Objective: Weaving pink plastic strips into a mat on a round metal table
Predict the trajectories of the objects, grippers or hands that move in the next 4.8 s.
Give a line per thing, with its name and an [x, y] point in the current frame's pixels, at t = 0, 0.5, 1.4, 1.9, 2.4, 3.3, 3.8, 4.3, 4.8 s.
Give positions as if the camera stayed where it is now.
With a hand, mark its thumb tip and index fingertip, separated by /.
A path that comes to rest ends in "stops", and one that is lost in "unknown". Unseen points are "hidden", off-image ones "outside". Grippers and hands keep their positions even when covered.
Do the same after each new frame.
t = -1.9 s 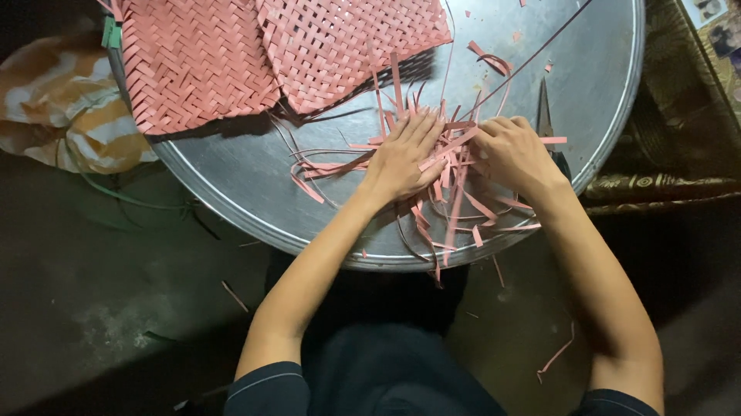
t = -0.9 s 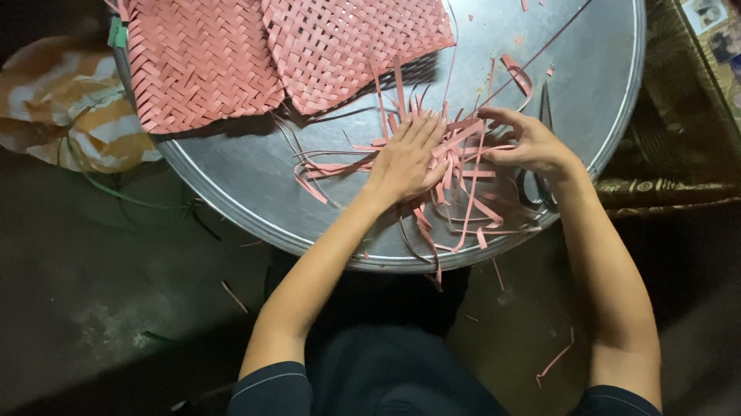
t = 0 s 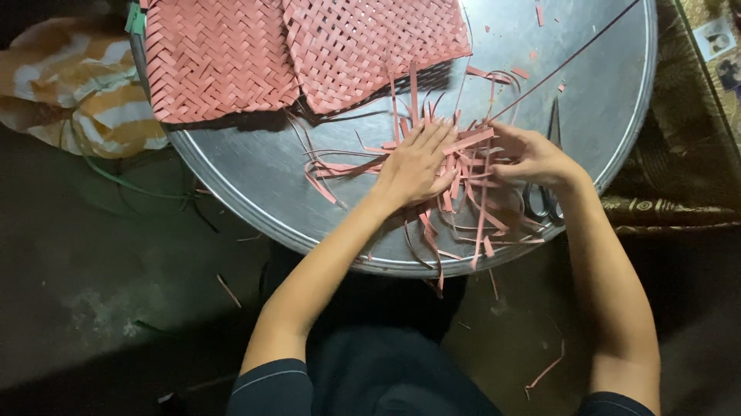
right hand: [490, 177]/[479, 120] [492, 168]/[485, 115] [482, 162]/[491, 123] [485, 154]/[492, 127] [493, 142]/[487, 125] [496, 123]/[482, 118] [478, 141]/[477, 108] [472, 181]/[474, 136] [483, 168]/[474, 132]

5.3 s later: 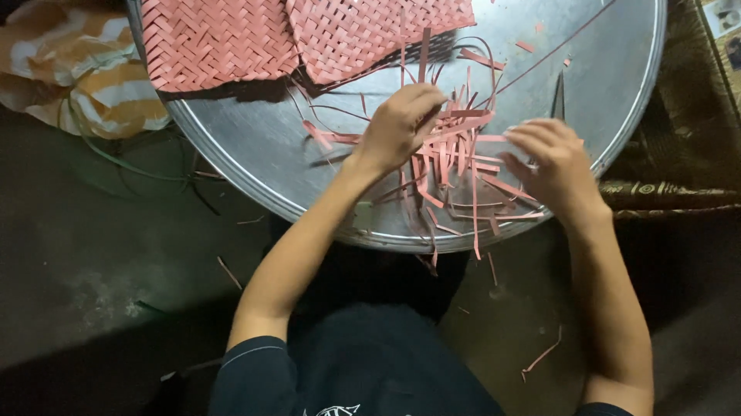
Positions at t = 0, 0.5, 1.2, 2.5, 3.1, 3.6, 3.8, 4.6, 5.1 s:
partly woven pink strip piece: [446, 139] [446, 137] [443, 132] [449, 136] [448, 134] [446, 139] [446, 141] [430, 134] [430, 134]
left hand: [441, 114]/[448, 105] [419, 135]/[424, 123] [417, 146]/[425, 124] [422, 159]/[432, 122] [423, 154]/[431, 123] [417, 134]/[418, 126] [419, 164]/[418, 144] [311, 174]/[313, 169] [310, 175]/[310, 175]
right hand: [500, 156]/[501, 139] [466, 163]/[469, 147] [462, 161]/[454, 141] [463, 165]/[472, 116] [462, 164]/[468, 120] [472, 165]/[474, 126] [491, 170]/[492, 146] [546, 218]/[561, 200] [566, 191]/[582, 174]

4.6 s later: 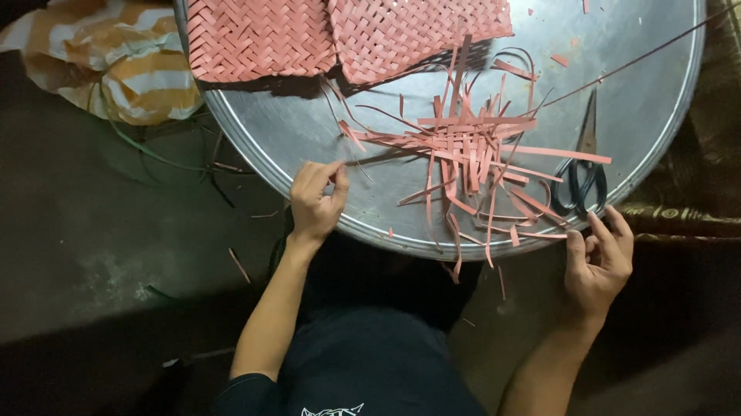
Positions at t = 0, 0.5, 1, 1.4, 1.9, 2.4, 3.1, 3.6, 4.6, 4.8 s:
pink herringbone woven mat: [261, 35] [261, 35] [261, 35] [261, 35] [261, 35] [261, 35] [264, 18] [232, 2] [277, 7] [285, 8]
pink open-weave mat: [417, 30] [417, 30] [417, 30] [417, 30] [417, 30] [417, 30] [417, 30] [389, 2] outside outside
left hand: [343, 169]/[345, 164] [341, 170]/[341, 170] [334, 169]/[334, 170] [315, 143]/[320, 145] [366, 347]/[397, 323] outside/[418, 406] [269, 46]/[277, 58] [244, 26]/[259, 40] [290, 38]/[278, 44] [298, 40]/[290, 56]
right hand: [574, 230]/[591, 214] [597, 204]/[615, 188] [553, 216]/[559, 205] [591, 258]/[598, 249] [595, 269]/[603, 259] [591, 269]/[598, 260] [591, 277]/[601, 267] [580, 277]/[591, 267] [575, 268]/[588, 259] [576, 268]/[589, 259]

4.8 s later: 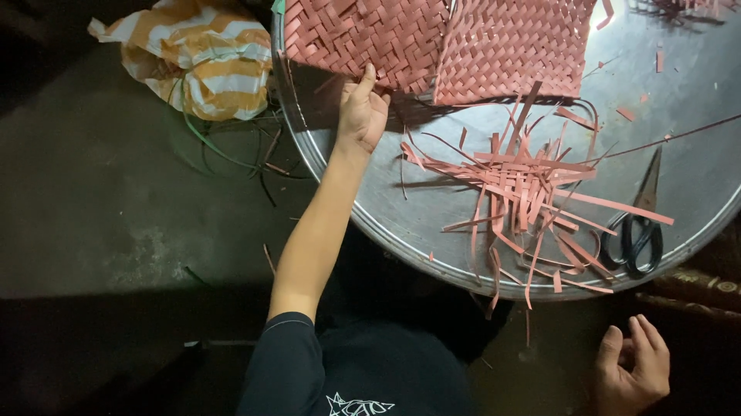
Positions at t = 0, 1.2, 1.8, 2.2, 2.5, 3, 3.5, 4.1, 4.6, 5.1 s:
pink herringbone woven mat: [365, 37] [368, 41] [376, 49] [378, 53] [375, 53] [355, 52] [368, 55] stops
pink open-weave mat: [515, 44] [514, 45] [523, 47] [523, 48] [518, 48] [495, 45] [505, 49] [509, 51] stops
left hand: [373, 66]/[363, 79] [382, 74]/[379, 74] [377, 66]/[374, 76] [376, 70]/[378, 75] [373, 69]/[372, 75] [356, 70]/[350, 72] [367, 71]/[363, 69] [354, 74]/[349, 83] [321, 126]/[295, 113] [411, 194]/[412, 179]
right hand: [618, 325]/[634, 319] [603, 321]/[619, 313] [605, 325]/[620, 318] [605, 323]/[621, 315] [602, 321]/[618, 313] [589, 310]/[602, 301] [589, 309]/[604, 299] [585, 297]/[597, 286] [577, 294]/[590, 282] [578, 304]/[591, 292]

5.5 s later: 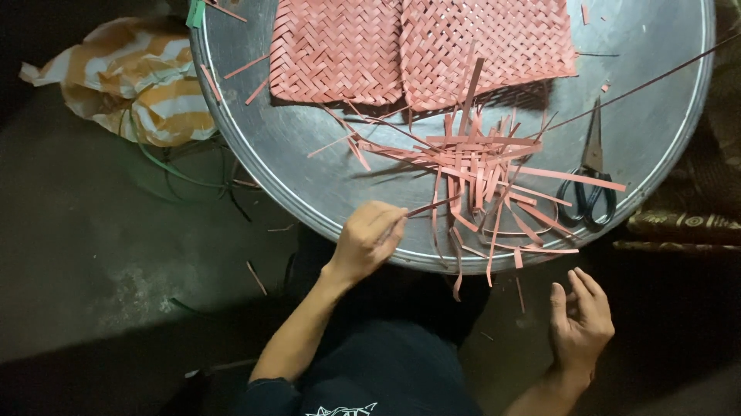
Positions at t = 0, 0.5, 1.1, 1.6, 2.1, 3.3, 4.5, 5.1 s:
short pink strip offcuts: [251, 79] [251, 79] [251, 79] [251, 79] [255, 69] hidden [539, 276] [531, 270]
left hand: [403, 222]/[407, 212] [366, 205]/[367, 202] [368, 205]/[367, 202] [266, 117]/[268, 110] [264, 83]/[255, 86] [345, 160]/[349, 161] [406, 267]/[405, 257] [406, 252]/[406, 249]
right hand: [558, 285]/[571, 273] [553, 277]/[564, 265] [539, 258]/[551, 247] [554, 267]/[568, 257] [567, 283]/[578, 273] [521, 282]/[530, 266] [525, 282]/[520, 277] [533, 283]/[531, 280]

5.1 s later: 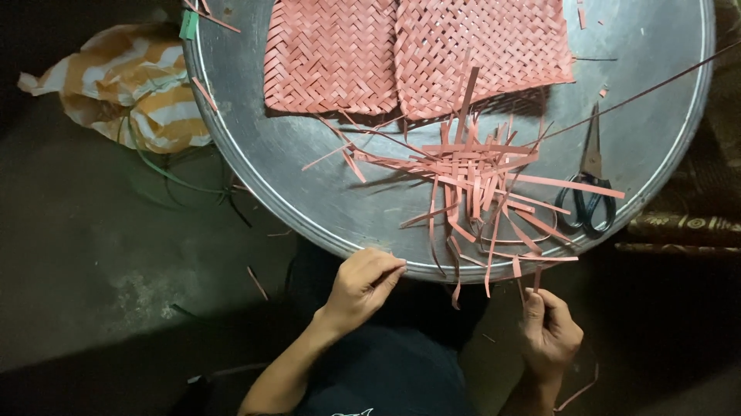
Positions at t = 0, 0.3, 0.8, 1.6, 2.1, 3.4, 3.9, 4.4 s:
short pink strip offcuts: [530, 284] [529, 285] [519, 284] [505, 284] [506, 282] [510, 280] [536, 276] [528, 293]
right hand: [533, 296]/[530, 293] [529, 296]/[527, 293] [523, 297]/[519, 296] [514, 293]/[513, 287] [516, 294]/[516, 286] [520, 296]/[520, 285] [527, 296]/[533, 277] [524, 294]/[522, 285]

